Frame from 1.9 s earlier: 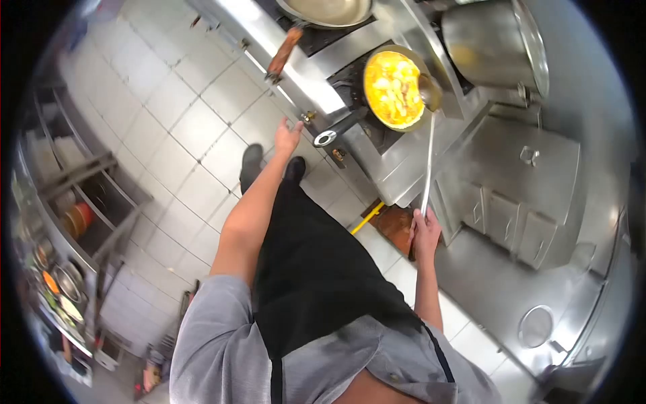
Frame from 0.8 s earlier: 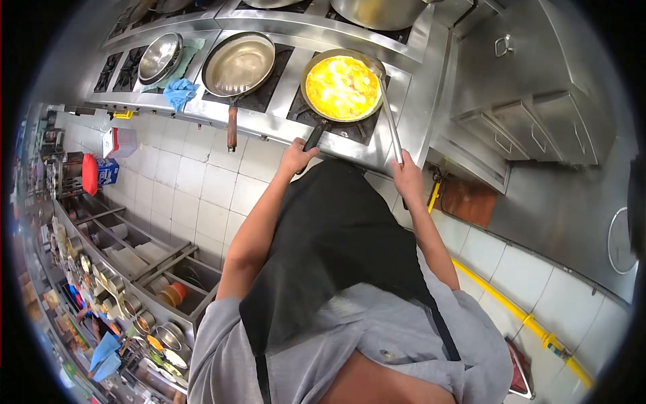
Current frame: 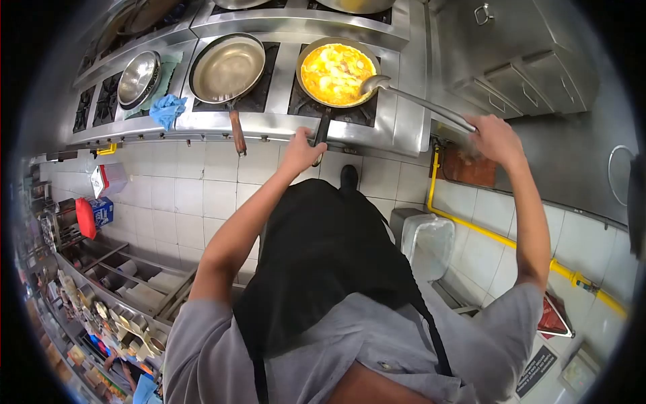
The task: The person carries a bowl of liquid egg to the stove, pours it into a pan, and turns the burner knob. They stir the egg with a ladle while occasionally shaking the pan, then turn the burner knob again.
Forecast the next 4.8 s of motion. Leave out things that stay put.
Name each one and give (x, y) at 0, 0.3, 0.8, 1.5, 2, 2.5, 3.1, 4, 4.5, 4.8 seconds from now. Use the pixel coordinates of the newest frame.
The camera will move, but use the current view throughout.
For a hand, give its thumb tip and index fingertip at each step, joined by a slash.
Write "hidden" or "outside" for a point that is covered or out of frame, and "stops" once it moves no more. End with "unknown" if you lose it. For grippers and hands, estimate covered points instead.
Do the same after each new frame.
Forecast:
long steel ladle with wooden handle: (429, 105) (418, 95) (402, 94) (397, 103) (392, 103) (397, 106) (426, 97) (412, 87) (376, 106) (375, 116)
left hand: (325, 146)/(307, 132) (332, 143)/(323, 144) stops
right hand: (476, 135)/(468, 119) (468, 109)/(457, 96) (448, 105)/(436, 93) (442, 129)/(434, 114) (434, 132)/(430, 117) (438, 139)/(431, 124) (462, 109)/(451, 101) (445, 121)/(441, 105) (385, 141)/(392, 129) (383, 154)/(389, 139)

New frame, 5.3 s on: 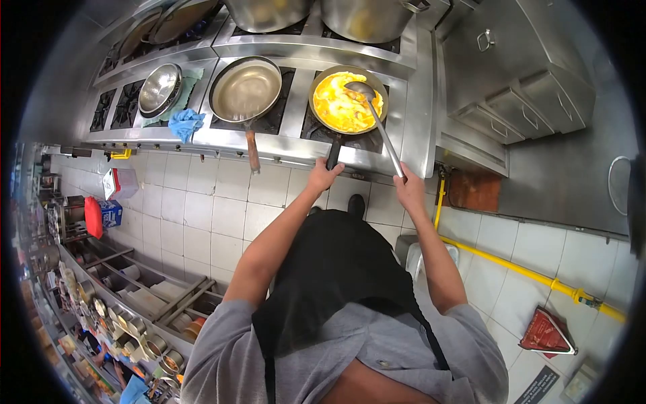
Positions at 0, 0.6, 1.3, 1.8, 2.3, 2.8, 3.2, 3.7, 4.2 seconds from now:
black-handled frying pan with egg: (348, 100) (371, 99) (350, 101) stops
long steel ladle with wooden handle: (386, 139) (373, 134) (382, 132) (380, 137) (380, 139) (375, 133) (381, 122) (384, 127) (381, 139)
left hand: (341, 166)/(328, 163) (353, 210)/(343, 190) (338, 163)/(326, 163) (336, 164)/(325, 160) (336, 164)/(325, 160) (336, 164)/(324, 160) (336, 164)/(324, 160) (339, 156)/(328, 162) (340, 155)/(337, 165)
right hand: (395, 177)/(401, 163) (390, 165)/(391, 148) (405, 166)/(404, 157) (411, 165)/(408, 152) (414, 168)/(410, 154) (403, 163)/(401, 148) (393, 155)/(394, 145) (394, 164)/(398, 153) (377, 174)/(383, 167)

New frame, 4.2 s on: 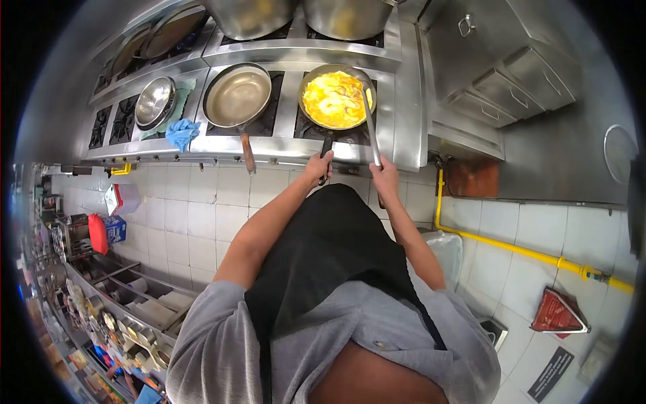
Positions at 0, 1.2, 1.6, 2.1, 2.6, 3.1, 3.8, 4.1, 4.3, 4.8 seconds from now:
long steel ladle with wooden handle: (371, 131) (394, 105) (393, 104) (398, 105) (403, 107) (402, 132) (174, 35) (177, 31) (177, 33) (170, 34)
left hand: (333, 151)/(331, 160) (334, 151)/(333, 159) (335, 152)/(334, 158) (335, 151)/(333, 158) (334, 151)/(332, 159) (335, 158)/(328, 163) (248, 206)/(245, 199) (209, 215)/(208, 211) stops
right hand: (371, 165)/(376, 158) (432, 107)/(426, 98) (432, 116)/(425, 107) (435, 118)/(427, 106) (440, 133)/(437, 119) (418, 167)/(416, 160) (180, 41)/(182, 44) (179, 38)/(184, 38) (179, 38)/(183, 40) (175, 34)/(173, 39)

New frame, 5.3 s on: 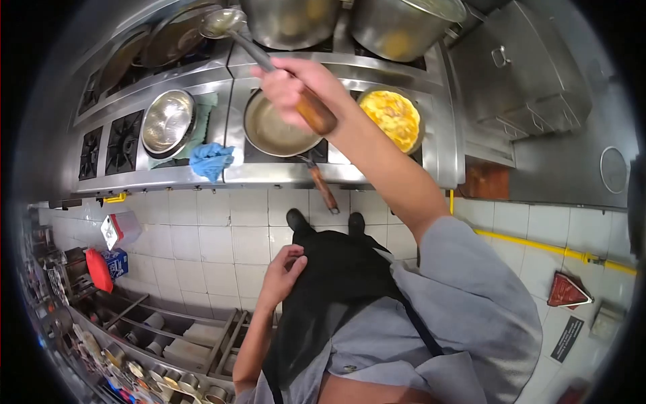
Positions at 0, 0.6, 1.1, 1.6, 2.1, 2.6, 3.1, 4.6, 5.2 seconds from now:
long steel ladle with wooden handle: (264, 63) (439, 175) (438, 149) (466, 170) (457, 195) (424, 159) (444, 158) (419, 180) (419, 176)
left hand: (305, 260)/(302, 251) (401, 265)/(394, 255) (413, 271)/(406, 262) (416, 260)/(411, 252) (400, 201)/(382, 192) (394, 208)/(374, 201) (390, 220)/(372, 212) (392, 186)/(387, 188) (392, 186)/(386, 187)
right hand: (277, 60)/(262, 71) (449, 186)/(437, 189) (437, 156)/(435, 160) (465, 182)/(464, 186) (467, 213)/(461, 213) (427, 180)/(427, 184) (447, 182)/(450, 172) (437, 214)/(439, 201) (434, 211)/(436, 196)

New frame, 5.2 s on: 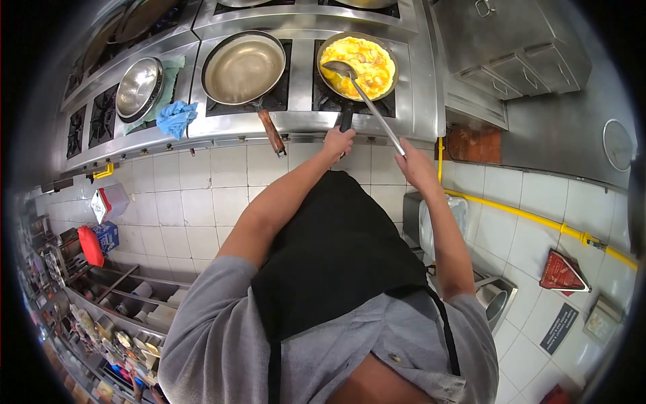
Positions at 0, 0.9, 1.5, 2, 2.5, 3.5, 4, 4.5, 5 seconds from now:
long steel ladle with wooden handle: (380, 117) (409, 122) (408, 118) (427, 108) (429, 106) (390, 103) (394, 93) (395, 89) (395, 84)
left hand: (354, 132)/(348, 133) (354, 133)/(350, 135) (355, 134)/(349, 135) (355, 134)/(350, 135) (355, 133)/(350, 135) (354, 134)/(349, 135) (356, 129)/(352, 129) (356, 125)/(349, 127) (354, 117)/(349, 121)
right hand: (399, 156)/(402, 141) (438, 156)/(438, 143) (440, 154)/(440, 138) (462, 130)/(459, 118) (465, 138)/(466, 129) (411, 140)/(412, 124) (420, 126)/(421, 113) (425, 121)/(423, 108) (429, 112)/(426, 103)

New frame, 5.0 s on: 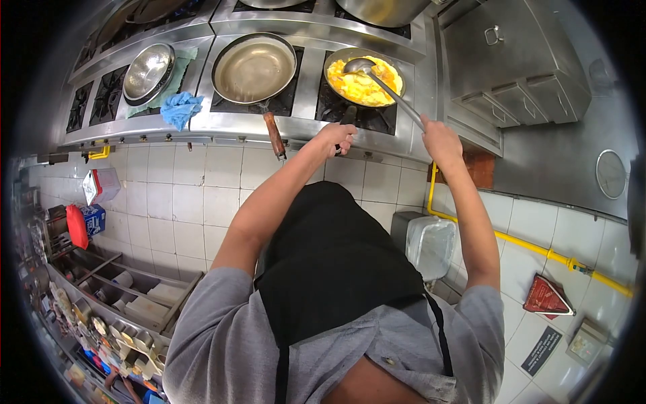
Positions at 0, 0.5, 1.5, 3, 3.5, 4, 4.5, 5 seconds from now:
long steel ladle with wooden handle: (400, 102) (401, 100) (401, 107) (390, 120) (385, 125) (388, 120) (389, 120) (402, 119)
left hand: (355, 130)/(351, 133) (354, 127)/(353, 130) (344, 143)/(339, 142) (352, 150)/(348, 152) (352, 149)/(347, 150) (360, 141)/(355, 142) (362, 138)/(358, 138) (347, 147)/(343, 149)
right hand: (429, 132)/(427, 123) (432, 130)/(428, 122) (424, 142)/(426, 134) (389, 150)/(394, 148) (385, 157)/(390, 154) (390, 154)/(396, 151) (392, 154)/(397, 150) (400, 154)/(405, 150)

